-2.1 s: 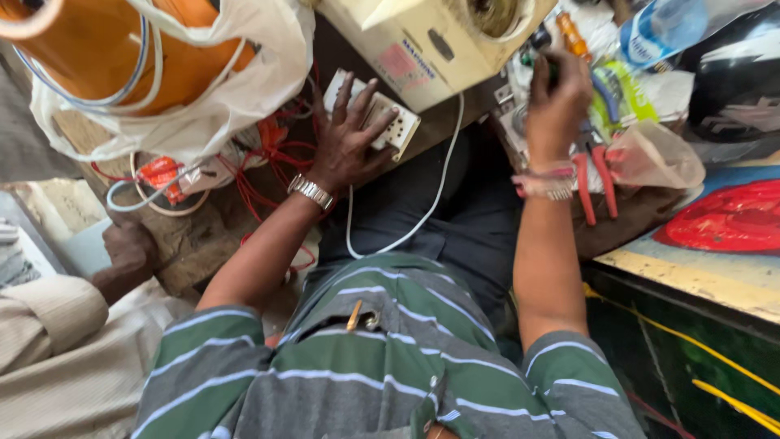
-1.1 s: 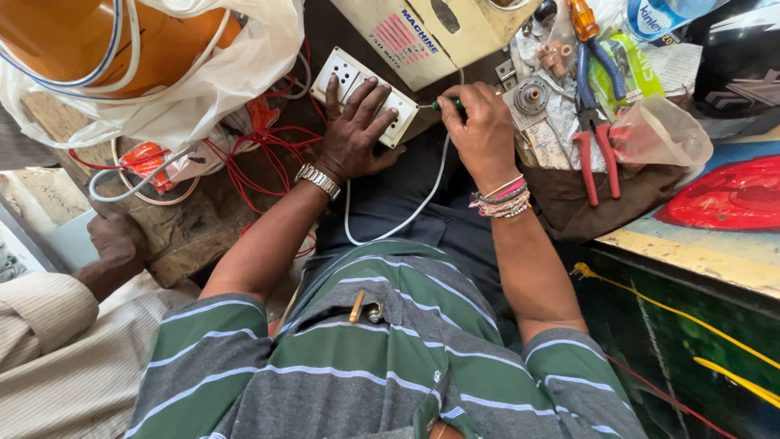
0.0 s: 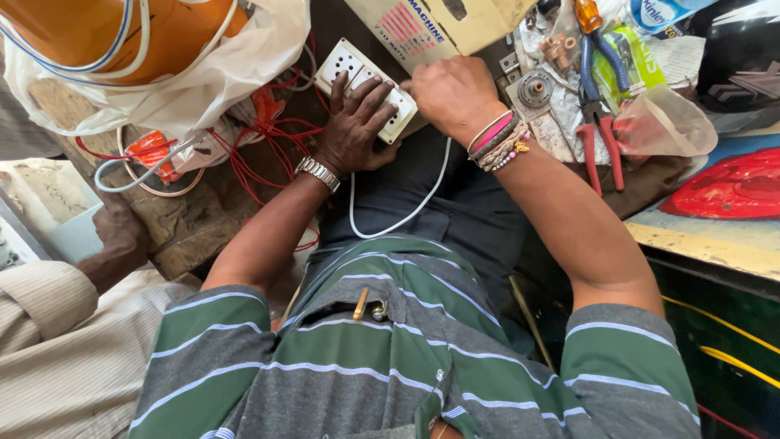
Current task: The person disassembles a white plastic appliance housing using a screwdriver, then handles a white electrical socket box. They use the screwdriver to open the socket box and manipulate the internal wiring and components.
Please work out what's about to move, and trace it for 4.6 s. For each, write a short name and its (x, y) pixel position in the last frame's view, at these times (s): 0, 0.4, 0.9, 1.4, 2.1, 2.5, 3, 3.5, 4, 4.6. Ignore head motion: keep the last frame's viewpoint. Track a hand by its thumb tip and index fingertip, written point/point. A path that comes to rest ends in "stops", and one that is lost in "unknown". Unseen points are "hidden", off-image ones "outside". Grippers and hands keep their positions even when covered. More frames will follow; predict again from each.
green-handled screwdriver: hidden hidden hidden hidden hidden hidden hidden (429, 103) (407, 116) hidden
left hand: (396, 144)/(393, 108) (396, 145)/(393, 109) (394, 147)/(390, 111) (394, 144)/(390, 109) (392, 144)/(387, 106) (393, 142)/(388, 106) (397, 138)/(383, 92) (402, 132)/(377, 80) stops
right hand: (417, 93)/(433, 92) (421, 103)/(425, 69) (414, 91)/(412, 82) (407, 100)/(398, 76) (407, 91)/(395, 73) (412, 87)/(405, 72) (420, 86)/(415, 73) (419, 108)/(430, 98) (402, 121)/(413, 113) (408, 123)/(409, 114)

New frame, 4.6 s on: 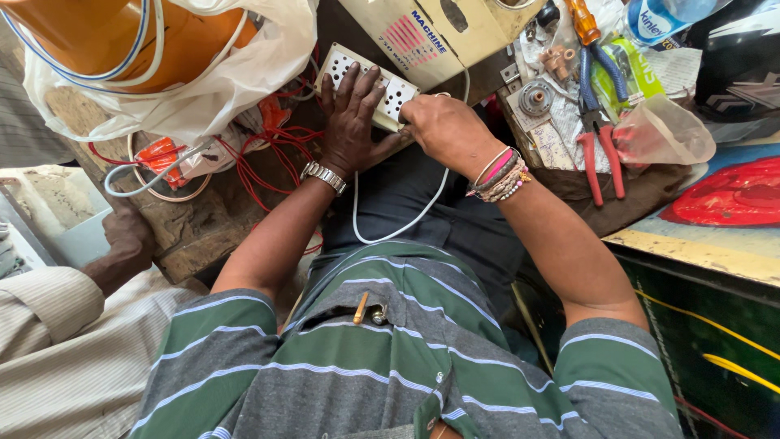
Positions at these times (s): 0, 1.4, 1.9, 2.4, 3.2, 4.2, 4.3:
right hand: (412, 127)/(413, 118) (389, 115)/(391, 103) (386, 123)/(379, 110) (402, 117)/(395, 104) (394, 122)/(388, 106) (400, 114)/(395, 105) (395, 117)/(383, 105)

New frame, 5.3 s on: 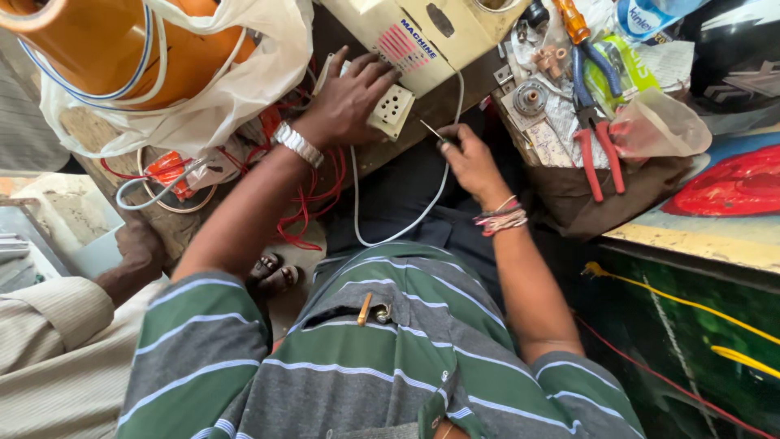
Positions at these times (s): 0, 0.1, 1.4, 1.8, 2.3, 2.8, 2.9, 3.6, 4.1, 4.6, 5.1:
white socket box faceplate with switches: (366, 95) (368, 94) (382, 121) (380, 123) (399, 153) stops
green-handled screwdriver: (439, 137) (445, 140) (409, 170) (419, 173) (398, 108) (393, 103) (391, 105) hidden hidden hidden hidden
left hand: (384, 139)/(394, 71) (380, 139)/(400, 77) (358, 104)/(342, 86) (359, 99)/(357, 84) (389, 128)/(380, 109) (388, 127)/(380, 109) (388, 127)/(380, 110) (388, 131)/(380, 103) stops
right hand: (438, 146)/(441, 131) (423, 156)/(439, 126) (388, 174)/(429, 132) (407, 184)/(429, 143) (397, 114)/(398, 100) (383, 107)/(393, 98) (378, 109)/(391, 97) (370, 100)/(367, 84) (362, 107)/(354, 89) (362, 106)/(356, 89) (368, 117)/(363, 92)

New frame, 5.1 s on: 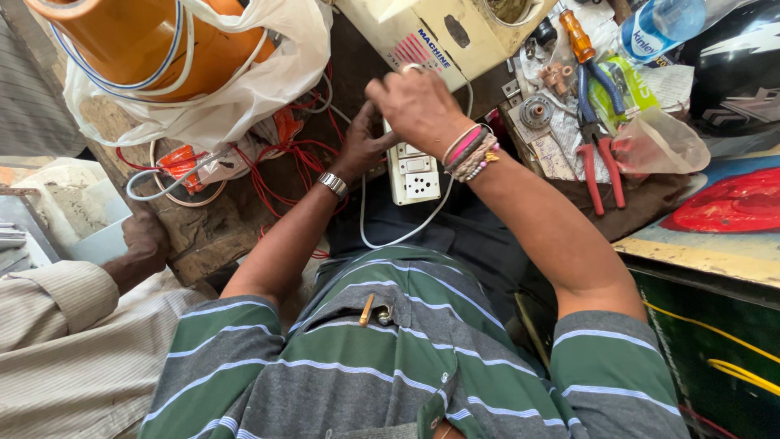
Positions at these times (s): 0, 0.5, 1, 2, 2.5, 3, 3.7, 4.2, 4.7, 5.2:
white socket box faceplate with switches: (413, 159) (411, 158) (396, 157) (397, 158) (396, 157) (398, 160) stops
left hand: (402, 134)/(395, 104) (402, 133)/(397, 105) (385, 134)/(382, 111) (386, 136)/(384, 114) (385, 137)/(383, 114) (385, 138)/(383, 116) stops
right hand: (386, 120)/(383, 95) (396, 116)/(387, 99) (416, 98)/(426, 92) (401, 103)/(412, 99) (405, 96)/(417, 95) (400, 93)/(410, 87) (400, 116)/(407, 97) (406, 101)/(404, 82) (398, 107)/(392, 92) (401, 111)/(407, 93)

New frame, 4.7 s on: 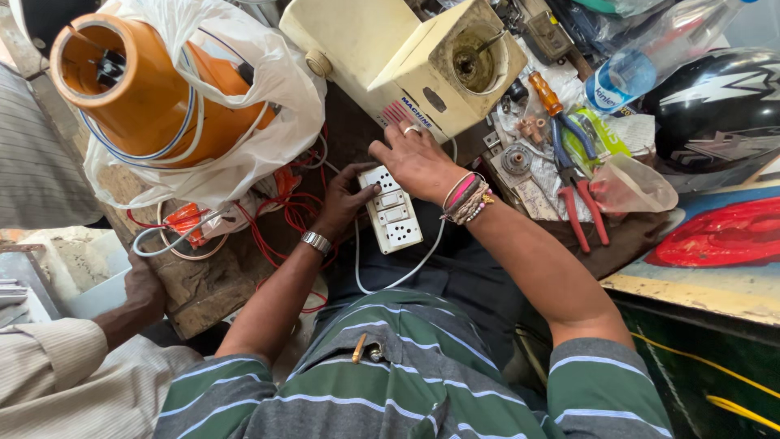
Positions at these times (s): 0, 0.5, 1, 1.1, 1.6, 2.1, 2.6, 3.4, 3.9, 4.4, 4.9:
white socket box faceplate with switches: (391, 209) (389, 209) (390, 210) (391, 208) (380, 176) (379, 176) (380, 180) (391, 180) (379, 178) (385, 180) (375, 175)
white socket box base: hidden hidden hidden hidden (375, 199) (374, 203) (378, 208) (387, 202) (380, 199) (390, 202) (394, 196)
green-handled screwdriver: hidden hidden hidden hidden hidden (414, 188) (418, 193) (427, 186) (418, 178) (432, 190) (433, 183)
left hand: (378, 189)/(376, 169) (377, 189)/(375, 170) (378, 188)/(376, 167) (378, 187)/(375, 166) (365, 169)/(350, 152) (355, 176)/(360, 141) (362, 196)/(365, 139) (370, 210)/(363, 145) (366, 212)/(368, 160) (370, 213)/(378, 158) (364, 204)/(368, 152)
right hand: (386, 158)/(380, 146) (390, 160)/(394, 145) (394, 161)/(399, 159) (403, 163)/(406, 161) (383, 218)/(405, 168) (389, 213)/(401, 174) (395, 213)/(401, 171) (415, 207)/(407, 167) (402, 199)/(409, 145) (406, 218)/(422, 158) (413, 210)/(426, 163)

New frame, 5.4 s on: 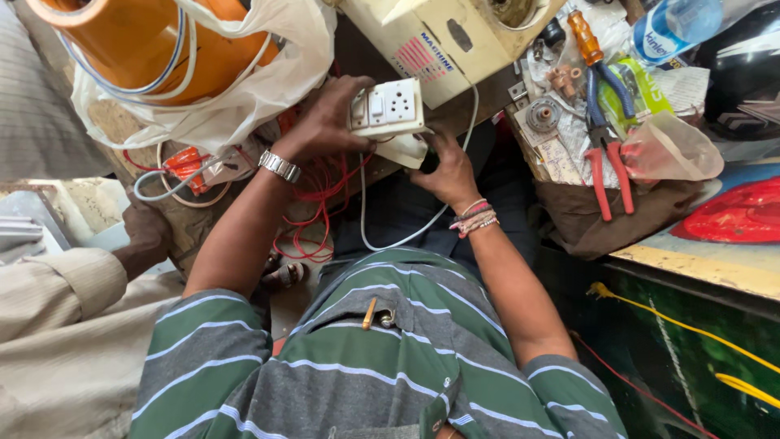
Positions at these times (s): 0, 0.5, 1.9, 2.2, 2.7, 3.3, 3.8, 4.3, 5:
white socket box faceplate with switches: (381, 107) (388, 112) (360, 99) (365, 100) (383, 94) (378, 117) (376, 110) (379, 110) (378, 121)
white socket box base: (400, 149) (397, 154) (393, 145) (397, 146) (422, 136) (406, 152) stops
green-handled screwdriver: (430, 146) (429, 153) (427, 151) (433, 151) (451, 160) (450, 159) (453, 158) (455, 150) (456, 138)
left hand: (371, 147)/(373, 82) (375, 150)/(377, 85) (360, 148)/(341, 82) (363, 143)/(346, 78) (382, 142)/(366, 77) (361, 114)/(373, 112) (357, 103)/(367, 100) (360, 105)/(368, 97) (349, 90)/(367, 109)
right hand: (415, 171)/(424, 131) (401, 172)/(414, 136) (397, 159)/(418, 149) (401, 150)/(421, 139) (416, 168)/(439, 149) (416, 169)/(438, 145) (418, 166)/(437, 144) (426, 158)/(439, 138) (438, 151)/(437, 139)

